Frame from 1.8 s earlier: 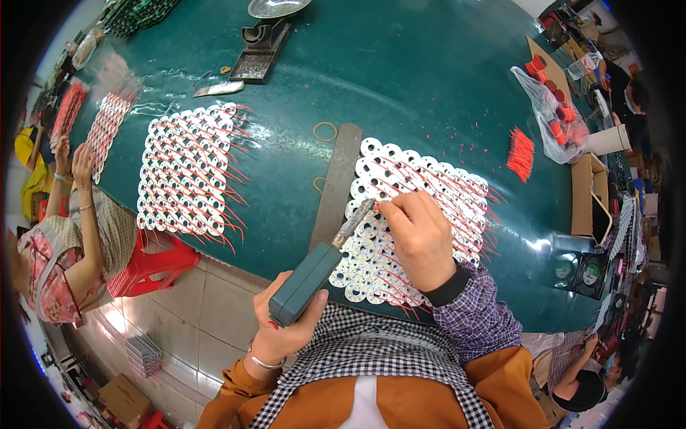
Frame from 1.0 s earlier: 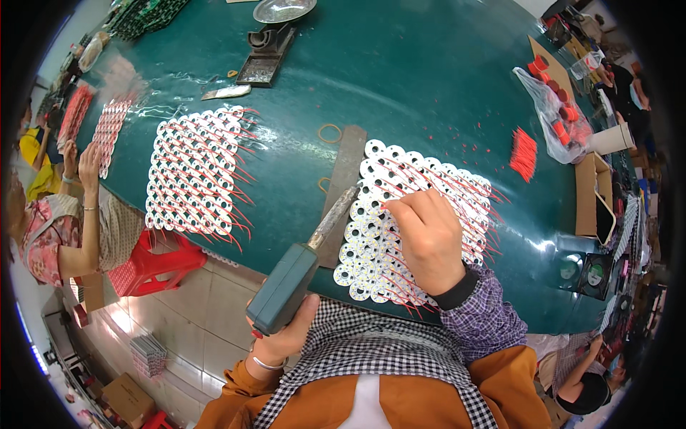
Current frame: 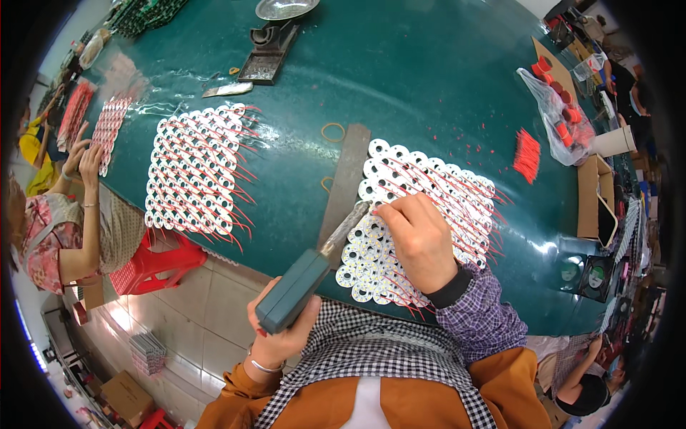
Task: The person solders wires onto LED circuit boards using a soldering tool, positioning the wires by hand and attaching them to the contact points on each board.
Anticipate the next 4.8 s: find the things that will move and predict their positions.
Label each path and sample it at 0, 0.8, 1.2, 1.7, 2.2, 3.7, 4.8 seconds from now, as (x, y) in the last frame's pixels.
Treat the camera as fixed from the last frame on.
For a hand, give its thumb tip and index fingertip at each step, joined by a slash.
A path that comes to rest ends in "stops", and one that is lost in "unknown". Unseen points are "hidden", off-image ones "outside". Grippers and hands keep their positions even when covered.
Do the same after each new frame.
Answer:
teal soldering gun: (300, 280) (303, 294) (309, 294) (297, 298) (308, 288) (291, 228) (289, 215)
small bunch of red wires: (376, 211) (383, 223) (382, 226) (382, 225) (384, 226) (392, 226) (391, 226)
left hand: (315, 302)/(307, 284) (315, 318)/(305, 297) (319, 316)/(312, 301) (311, 318)/(304, 304) (323, 308)/(310, 291) (316, 248)/(310, 225) (315, 238)/(313, 219)
right hand: (391, 226)/(386, 210) (399, 237)/(391, 226) (398, 239)/(392, 228) (397, 240)/(392, 229) (399, 239)/(392, 232) (398, 233)/(395, 231) (402, 228)/(401, 229)

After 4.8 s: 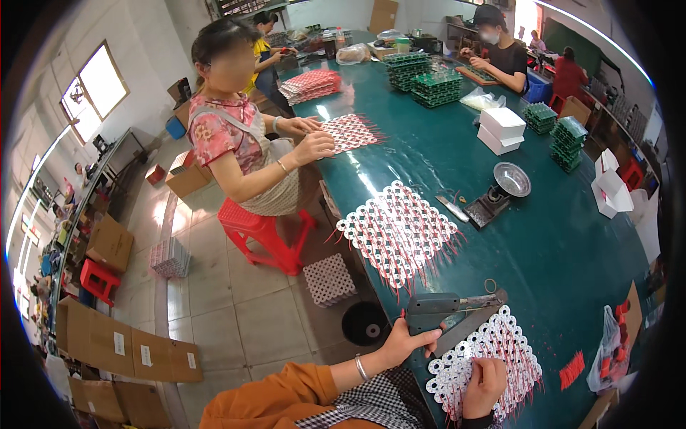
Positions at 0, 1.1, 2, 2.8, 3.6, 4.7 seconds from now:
teal soldering gun: (434, 309) (423, 312) (429, 301) (421, 309) (389, 360) (381, 366)
left hand: (438, 333)/(442, 323) (431, 333)/(433, 325) (435, 324)/(437, 319) (425, 334)/(431, 320) (387, 377)/(391, 365) (378, 382)/(383, 370)

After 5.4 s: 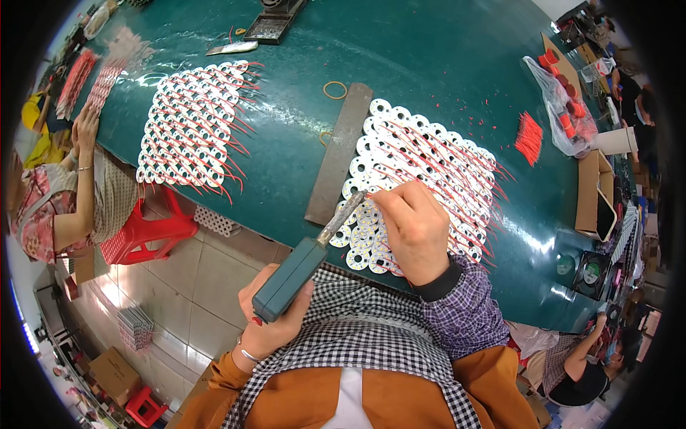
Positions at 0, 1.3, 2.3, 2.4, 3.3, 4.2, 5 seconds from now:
teal soldering gun: (297, 269) (298, 266) (161, 160) (154, 145) (291, 280) (282, 292) (294, 292)
small bunch of red wires: (370, 194) (371, 195) (373, 201) (375, 200) (378, 210) (377, 210) (371, 213)
left hand: (309, 286)/(301, 277) (310, 285)/(302, 273) (215, 154)/(203, 145) (201, 130)/(191, 123) (309, 301)/(301, 288) (301, 305)/(294, 290) (303, 307)/(298, 294)
right hand: (384, 205)/(381, 198) (386, 209)/(382, 198) (389, 209)/(387, 202) (390, 209)/(388, 202) (392, 221)/(389, 215) (393, 223)/(388, 214) (383, 223)/(379, 217)

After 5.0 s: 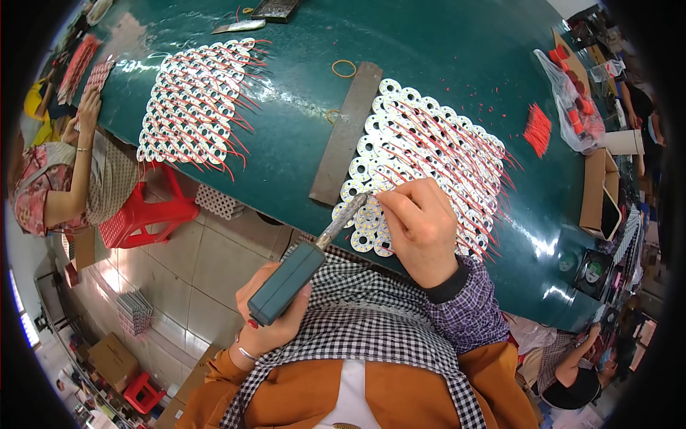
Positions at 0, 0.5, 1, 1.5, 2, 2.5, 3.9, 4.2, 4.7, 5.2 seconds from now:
teal soldering gun: (295, 275) (284, 281) (296, 274) (286, 279) (262, 269) (236, 273) (254, 257) (266, 254) (232, 205) (175, 222)
left hand: (303, 290)/(299, 276) (298, 296)/(292, 283) (305, 287)/(300, 275) (301, 293)/(295, 279) (290, 282)/(280, 266) (266, 278)/(254, 257) (280, 269)/(265, 255) (289, 260)/(271, 241) (260, 219)/(256, 210) (209, 218)/(194, 197)
right hand: (389, 205)/(386, 198) (388, 206)/(386, 199) (389, 207)/(386, 198) (390, 209)/(384, 198) (410, 181)/(408, 168) (382, 88)/(385, 87) outside outside outside (240, 40)/(242, 41)

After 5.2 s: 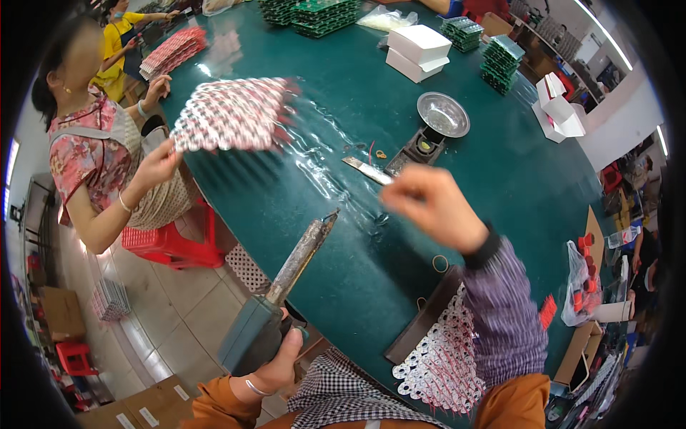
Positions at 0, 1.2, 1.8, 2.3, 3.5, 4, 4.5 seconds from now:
teal soldering gun: (257, 325) (302, 358) (362, 369) (362, 381) (344, 403) (320, 401) (305, 384)
single red wire: (371, 151) (437, 334) (399, 405) (399, 402) (423, 370) (427, 370) hidden
left hand: (293, 336)/(285, 314) (333, 381)/(324, 355) (383, 397)/(378, 368) (372, 405)/(380, 383) (348, 413)/(346, 404) (329, 411)/(328, 402) (316, 397)/(317, 381)
right hand: (387, 211)/(386, 208) (442, 338)/(439, 325) (417, 407)/(422, 401) (403, 405)/(405, 403) (421, 369)/(426, 371) (424, 369)/(427, 371) (537, 326)/(539, 326)

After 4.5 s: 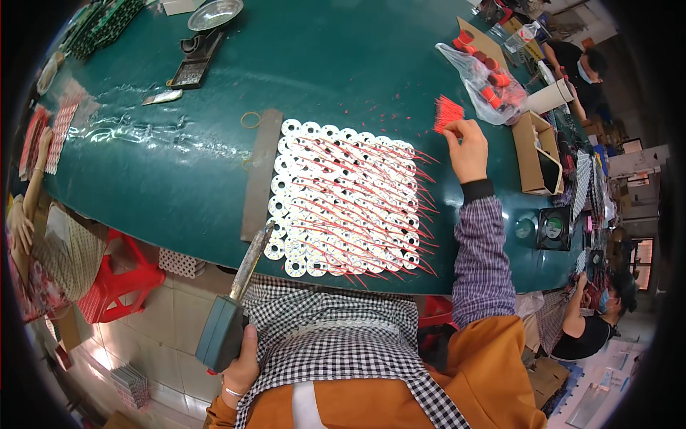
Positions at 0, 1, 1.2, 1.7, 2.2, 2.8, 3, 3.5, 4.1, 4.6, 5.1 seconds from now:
teal soldering gun: (225, 323) (235, 332) (242, 329) (255, 326) (250, 338) (256, 341) (259, 341) (262, 338) (253, 346) (259, 343) (248, 355)
small bunch of red wires: (442, 128) (306, 240) (300, 245) (298, 247) (298, 245) (307, 262) (306, 261) (307, 260) (304, 264) stops
left hand: (247, 331)/(233, 314) (259, 337)/(243, 324) (261, 340)/(246, 326) (268, 338)/(256, 329) (266, 345)/(257, 337) (269, 353)/(259, 341) (270, 349)/(259, 338) (272, 348)/(262, 338) (268, 356)/(258, 345) (270, 352)/(259, 343) (267, 359)/(256, 349)
right hand: (444, 132)/(446, 131) (328, 239)/(318, 234) (313, 252)/(305, 246) (314, 254)/(306, 247) (313, 254)/(306, 247) (322, 268)/(313, 261) (322, 267)/(314, 260) (322, 266)/(313, 259) (317, 271)/(309, 265) stops

